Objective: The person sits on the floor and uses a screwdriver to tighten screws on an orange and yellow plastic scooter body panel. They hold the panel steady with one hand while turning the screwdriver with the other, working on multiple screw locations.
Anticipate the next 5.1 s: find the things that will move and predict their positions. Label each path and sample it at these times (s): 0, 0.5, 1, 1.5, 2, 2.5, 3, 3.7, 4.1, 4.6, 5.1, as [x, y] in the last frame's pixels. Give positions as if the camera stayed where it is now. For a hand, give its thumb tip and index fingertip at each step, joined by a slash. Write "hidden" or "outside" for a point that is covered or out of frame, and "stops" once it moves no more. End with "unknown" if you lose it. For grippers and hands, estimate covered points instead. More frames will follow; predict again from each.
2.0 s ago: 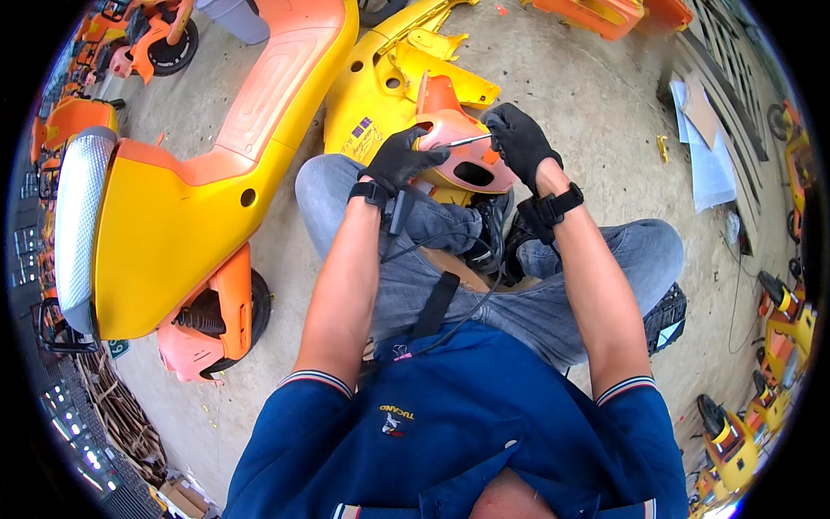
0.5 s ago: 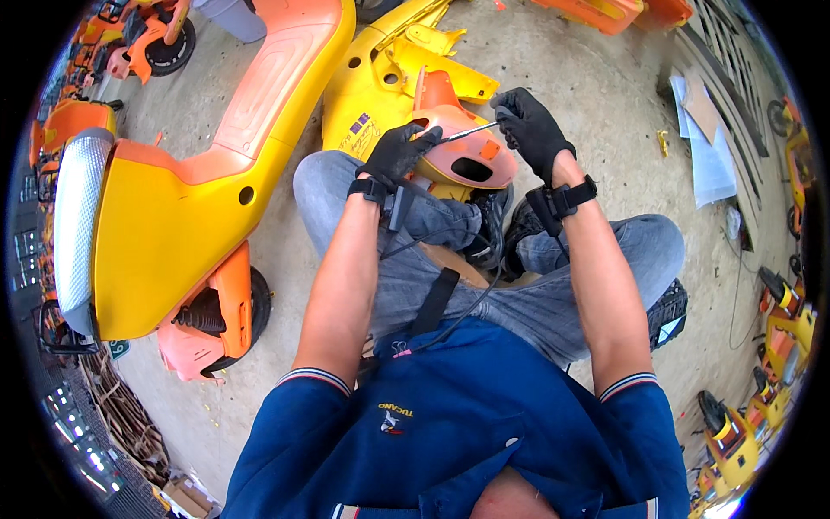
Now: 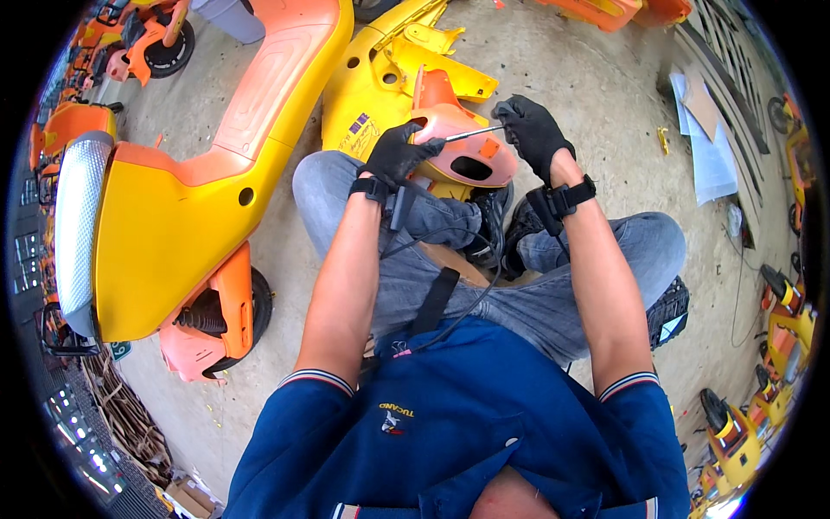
left hand: [441, 142]/[435, 140] [439, 145]/[434, 137] [439, 146]/[434, 140] [439, 144]/[435, 137] [438, 143]/[433, 136] [434, 155]/[431, 137] stops
right hand: [496, 114]/[501, 115] [494, 112]/[493, 107] [494, 112]/[494, 108] [498, 114]/[501, 119] [493, 112]/[490, 110] [490, 119]/[488, 113] [485, 117]/[485, 114] stops

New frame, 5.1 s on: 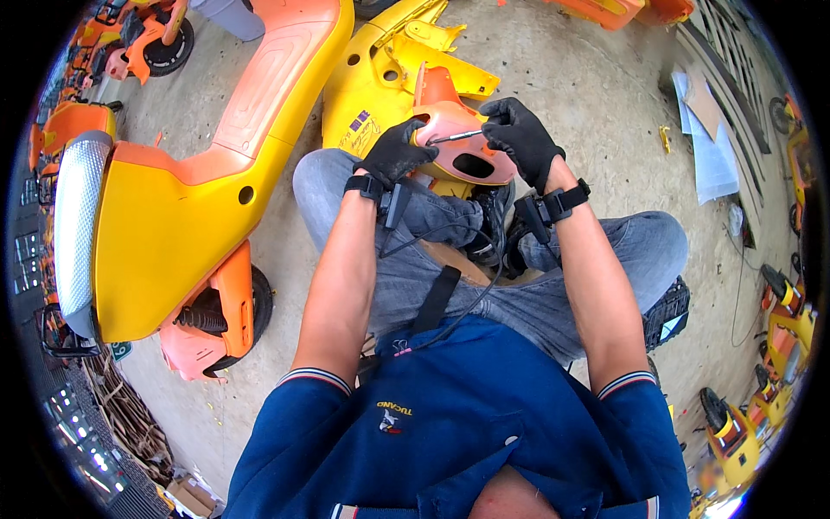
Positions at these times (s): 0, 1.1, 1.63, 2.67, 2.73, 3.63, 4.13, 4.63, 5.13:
orange and yellow scooter handlebar cover: [463, 145] [462, 144] [462, 144] [463, 145] [462, 145] [462, 145] [467, 142] [466, 122] [484, 122]
metal screwdriver: [467, 134] [464, 132] [465, 133] [467, 135] [467, 135] [469, 132] [545, 126] [544, 133] [545, 139]
left hand: [434, 155]/[432, 130] [435, 154]/[431, 131] [433, 154]/[431, 131] [433, 155]/[431, 132] [433, 155]/[432, 132] [429, 153]/[428, 134] [443, 134]/[433, 118] [507, 92]/[496, 70] [523, 107]/[515, 86]
right hand: [487, 118]/[484, 114] [481, 120]/[482, 114] [480, 127]/[484, 118] [484, 126]/[485, 119] [484, 125]/[484, 117] [499, 125]/[493, 114] [551, 127]/[545, 133] [551, 134]/[545, 138] [549, 140]/[545, 143]

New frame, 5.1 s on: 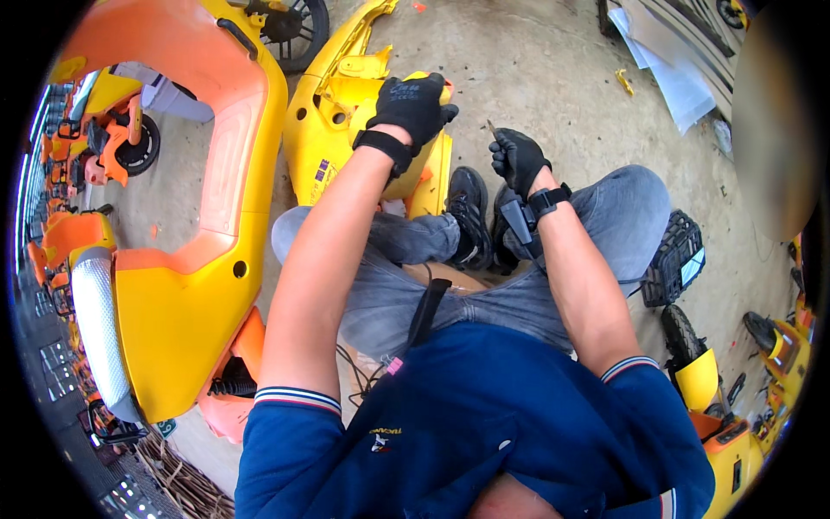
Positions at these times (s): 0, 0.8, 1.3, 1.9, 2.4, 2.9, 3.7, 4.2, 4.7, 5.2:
orange and yellow scooter handlebar cover: [421, 140] [386, 125] [398, 151] [431, 171] [437, 172] [440, 175] [432, 116] [430, 125] [426, 140] [442, 141]
metal screwdriver: [494, 131] [502, 112] [498, 101] [442, 130] [451, 125] [455, 134] [450, 147] [428, 203] [478, 114] [494, 121]
left hand: [453, 111]/[440, 94] [285, 114]/[283, 100] [329, 116]/[338, 114] [421, 129]/[424, 126] [436, 136]/[433, 133] [440, 143]/[433, 141] [384, 147]/[402, 149] [434, 196]/[422, 170] [398, 181]/[395, 143] [391, 155]/[376, 137]
right hand: [497, 131]/[495, 135] [493, 123]/[485, 134] [495, 119]/[486, 113] [442, 146]/[441, 129] [445, 151]/[446, 127] [457, 158]/[446, 130] [459, 161]/[459, 150] [443, 207]/[435, 191] [468, 124]/[473, 116] [476, 128]/[479, 132]

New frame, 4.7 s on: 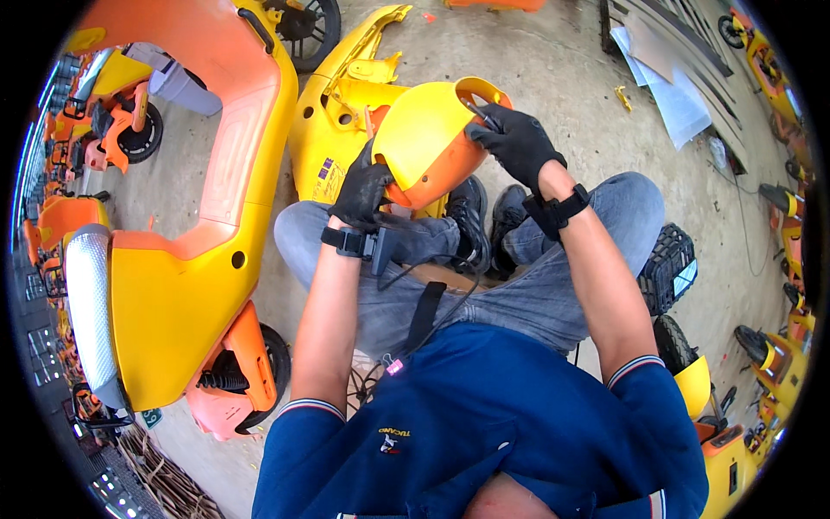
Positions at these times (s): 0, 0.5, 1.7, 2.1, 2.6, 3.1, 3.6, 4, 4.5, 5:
orange and yellow scooter handlebar cover: [434, 140] [447, 144] [422, 165] stops
metal screwdriver: [485, 118] [498, 127] [478, 150] [454, 149] [449, 154] [446, 156] [455, 150] [464, 147] [464, 144] [459, 143]
left hand: [404, 178]/[404, 142] [400, 152]/[385, 135] [403, 129]/[402, 110] [401, 132]/[401, 112] [403, 131]/[403, 111] [407, 134]/[411, 115] [417, 149]/[425, 136] [421, 150]/[422, 142] [421, 147]/[422, 143] [398, 129]/[403, 118]
right hand: [475, 127]/[479, 120] [481, 132]/[483, 137] [467, 158]/[472, 156] [467, 165]/[462, 149] [471, 161]/[465, 155] [467, 161]/[464, 155] [476, 141]/[468, 138] [495, 129]/[488, 149] [502, 131]/[500, 164] [498, 126]/[501, 158]

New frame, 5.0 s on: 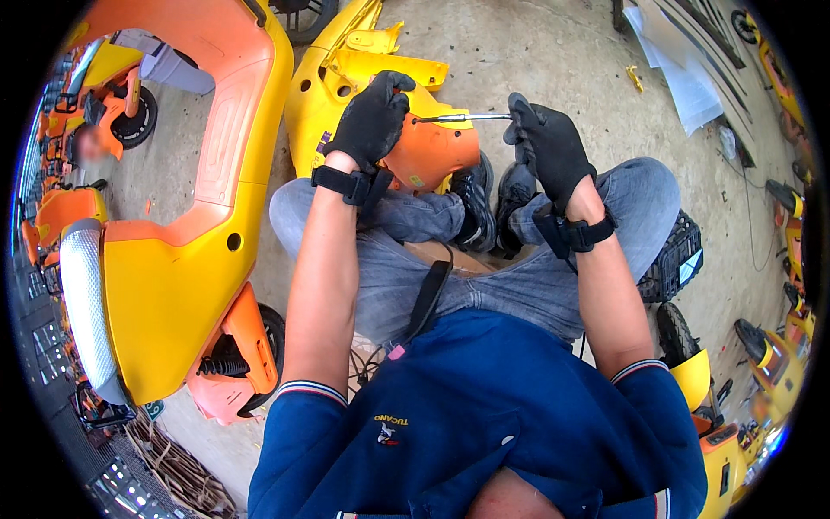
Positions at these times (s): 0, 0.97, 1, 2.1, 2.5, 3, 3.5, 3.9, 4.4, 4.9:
left hand: [401, 101]/[406, 89] [404, 105]/[409, 89] [404, 104]/[410, 90] [410, 104]/[418, 93] [411, 105]/[418, 93] [426, 125]/[431, 114] [427, 130]/[426, 123] [414, 115]/[422, 113] [429, 127]/[432, 121] [425, 127]/[424, 124]

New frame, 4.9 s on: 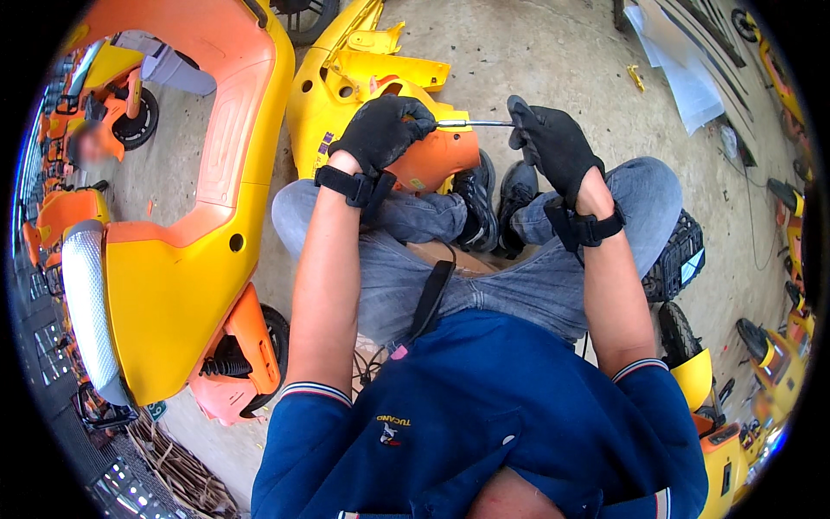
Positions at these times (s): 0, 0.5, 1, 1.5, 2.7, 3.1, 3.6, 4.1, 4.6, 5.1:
left hand: [427, 127]/[426, 124] [412, 120]/[427, 114] [426, 130]/[430, 123] [428, 132]/[431, 123] [426, 133]/[427, 124] [428, 131]/[428, 123] [416, 136]/[429, 121] [424, 134]/[435, 120] [421, 127]/[432, 111] [420, 119]/[429, 108]
right hand: [509, 104]/[521, 142] [512, 120]/[516, 124] [520, 101]/[522, 130] [514, 113]/[520, 125] [513, 115]/[517, 129] [515, 110]/[514, 118] [516, 119]/[514, 108] [507, 117]/[503, 111] [506, 122]/[505, 112] [503, 127]/[500, 116]

